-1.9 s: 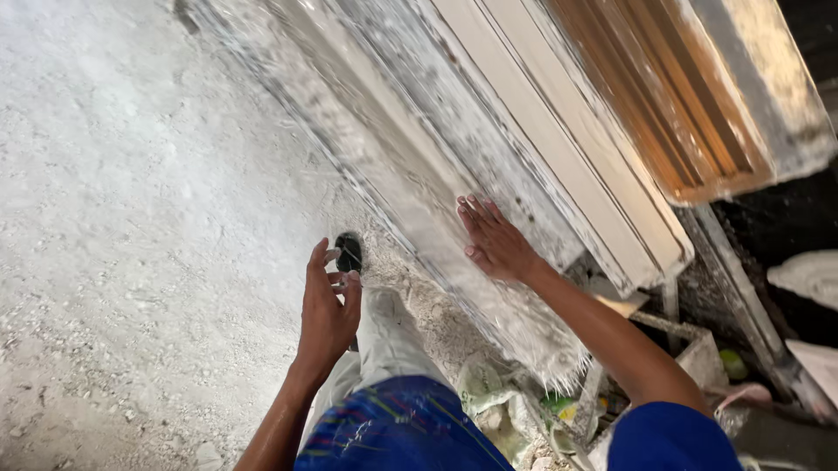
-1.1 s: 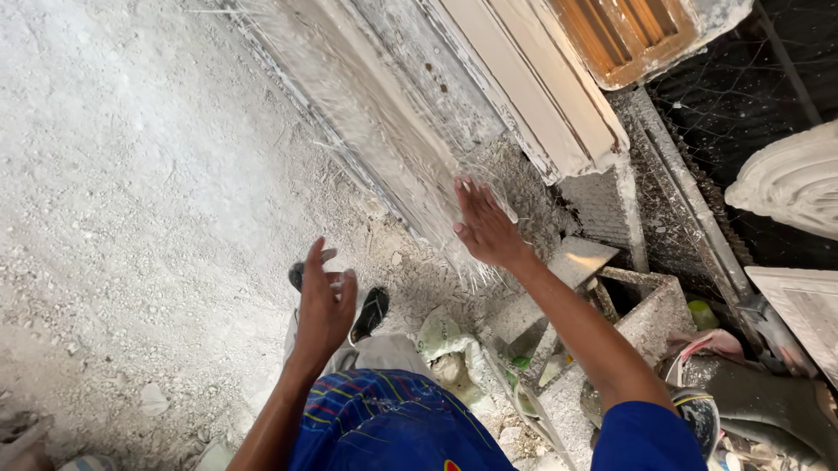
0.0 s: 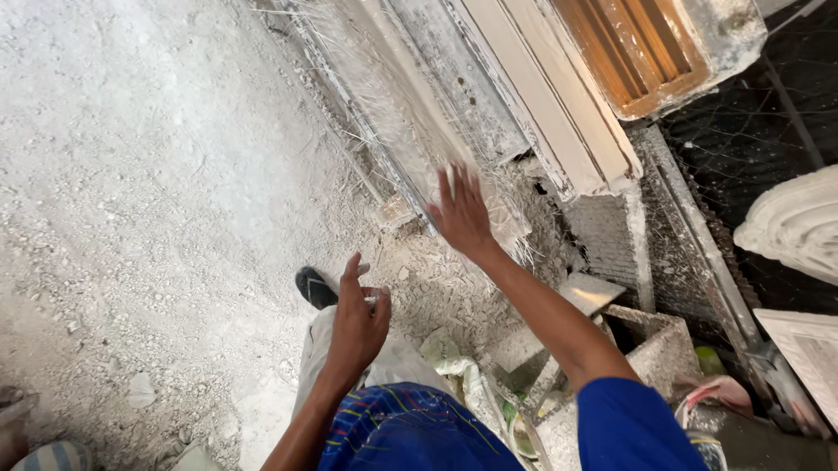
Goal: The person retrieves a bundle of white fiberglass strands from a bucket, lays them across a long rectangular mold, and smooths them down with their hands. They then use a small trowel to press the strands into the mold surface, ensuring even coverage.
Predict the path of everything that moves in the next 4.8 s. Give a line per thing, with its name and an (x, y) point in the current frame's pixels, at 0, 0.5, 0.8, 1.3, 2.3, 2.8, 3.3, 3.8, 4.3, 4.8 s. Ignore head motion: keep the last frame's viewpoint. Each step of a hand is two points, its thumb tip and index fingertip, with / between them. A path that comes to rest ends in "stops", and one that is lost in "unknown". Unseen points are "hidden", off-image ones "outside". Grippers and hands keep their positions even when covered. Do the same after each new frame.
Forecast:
white fiberglass strands: (399, 118) (384, 102) (390, 110) (393, 113) (377, 99) (356, 38) outside outside outside outside
left hand: (385, 295)/(357, 258) (374, 285)/(345, 248) (383, 278)/(357, 240) (368, 253)/(344, 211) (346, 230)/(320, 186) (316, 177)/(281, 135) (211, 4)/outside outside outside outside
right hand: (426, 208)/(443, 170) (426, 207)/(440, 166) (410, 198)/(427, 159) (409, 218)/(422, 177) (423, 196)/(445, 158) (354, 73)/(367, 22) outside outside outside outside

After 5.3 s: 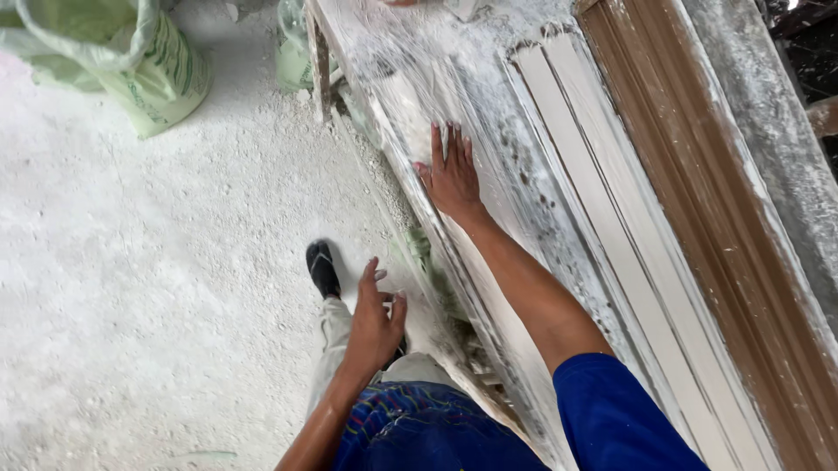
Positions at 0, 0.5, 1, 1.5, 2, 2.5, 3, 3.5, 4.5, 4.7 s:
white fiberglass strands: (498, 281) (468, 209) (462, 222) (453, 221) (471, 240) (471, 240) (489, 268) (491, 342) (509, 406) (509, 430)
left hand: (402, 298)/(373, 262) (330, 164)/(306, 125) (324, 133)/(303, 95) (359, 71)/(358, 27) (390, 39)/(400, 37) (385, 33)/(404, 37) (412, 54)/(440, 100) (464, 215)/(483, 245) (518, 371)/(540, 382) (522, 395)/(544, 410)
right hand: (416, 170)/(436, 130) (384, 60)/(410, 22) (380, 112)/(393, 74) (368, 90)/(388, 59) (381, 108)/(413, 99) (379, 60)/(414, 76) (417, 133)/(446, 163) (459, 259)/(477, 286) (499, 378)/(518, 395) (506, 405)/(528, 423)

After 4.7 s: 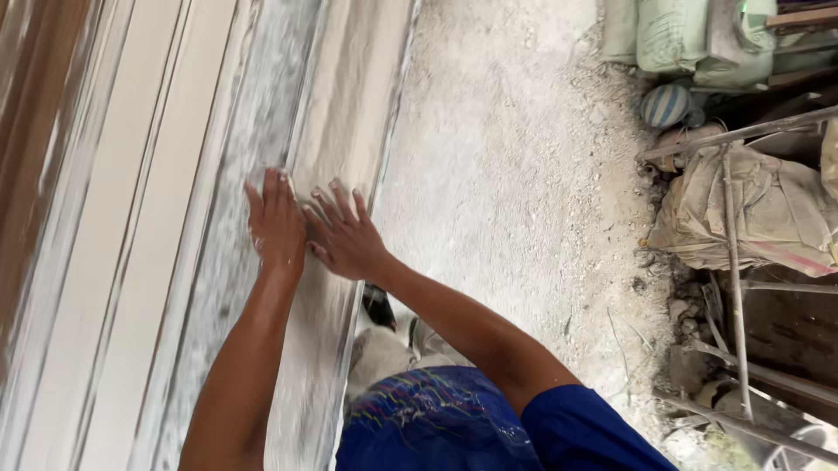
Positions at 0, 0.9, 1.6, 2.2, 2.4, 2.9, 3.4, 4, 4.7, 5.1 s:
white fiberglass strands: (334, 209) (447, 75) (515, 4) outside outside outside outside outside outside outside
left hand: (294, 217)/(287, 184) (408, 102)/(403, 63) outside outside outside outside outside outside outside outside
right hand: (313, 246)/(310, 205) (430, 110)/(427, 74) outside outside outside outside outside outside outside outside

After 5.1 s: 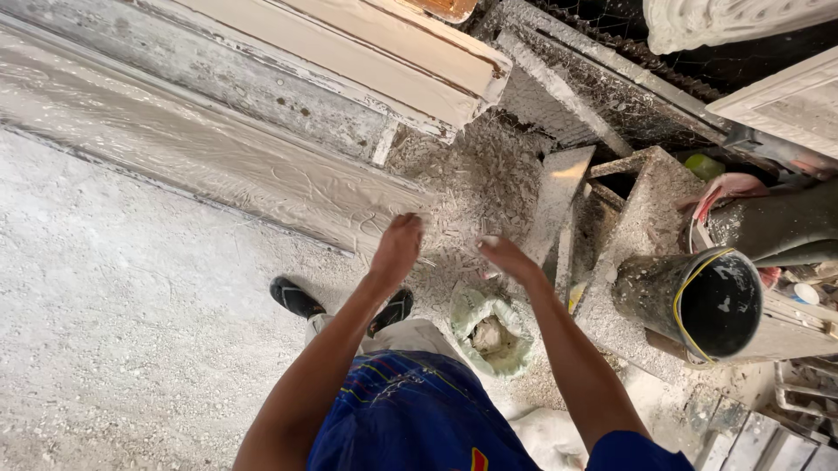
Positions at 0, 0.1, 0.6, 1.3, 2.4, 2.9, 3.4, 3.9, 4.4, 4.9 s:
white fiberglass strands: (216, 154) (224, 157) (234, 150) (213, 157) (214, 159) (217, 160) (241, 158) (228, 163) (227, 151) (198, 117)
left hand: (418, 229)/(424, 227) (407, 223)/(409, 223) (338, 184)/(330, 180) (416, 270)/(424, 232) (403, 247)/(399, 221) (357, 244)/(356, 232) (374, 253)/(382, 243) (349, 244)/(351, 242) (312, 227)/(305, 223) (212, 181)/(197, 164)
right hand: (470, 240)/(467, 240) (450, 235)/(455, 218) (422, 234)/(423, 215) (438, 237)/(435, 238) (412, 234)/(410, 207) (398, 246)/(390, 212) (435, 218)/(433, 185) (392, 240)/(385, 204) (311, 205)/(290, 171) (209, 154)/(181, 119)

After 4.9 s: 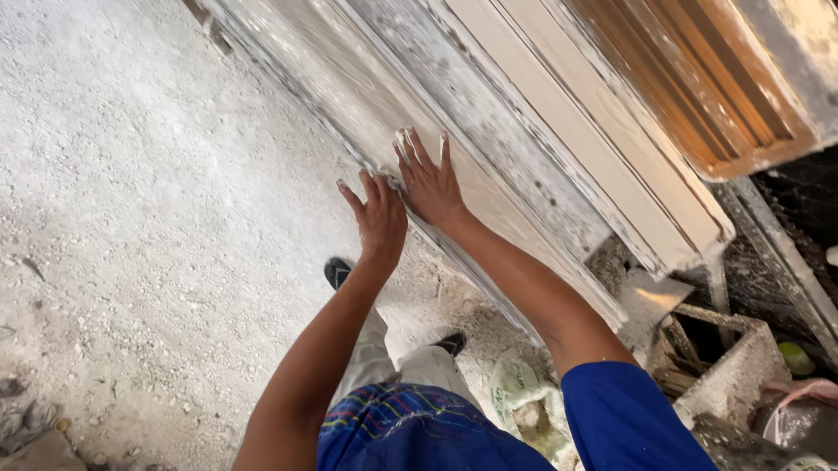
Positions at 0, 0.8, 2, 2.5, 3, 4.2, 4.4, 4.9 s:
white fiberglass strands: (412, 150) (368, 120) outside outside outside outside outside outside
left hand: (386, 213)/(382, 190) (347, 161)/(338, 144) outside outside outside outside outside outside
right hand: (396, 185)/(396, 142) (369, 155)/(374, 111) outside outside outside outside outside outside

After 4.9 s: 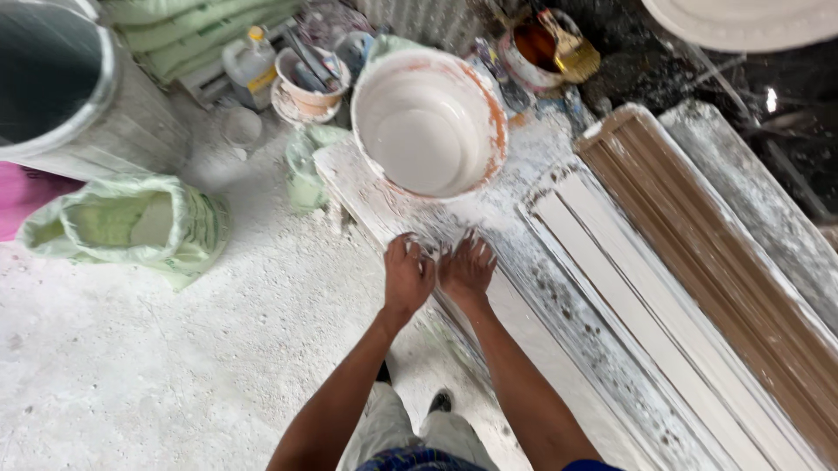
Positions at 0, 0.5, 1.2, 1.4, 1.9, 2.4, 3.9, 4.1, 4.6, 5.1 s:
white fiberglass strands: (537, 353) (572, 409) outside outside outside outside outside outside outside outside
left hand: (424, 259)/(421, 249) (410, 325)/(409, 316) outside outside outside outside outside outside outside outside
right hand: (446, 248)/(473, 233) (499, 323)/(524, 302) outside outside outside outside outside outside outside outside

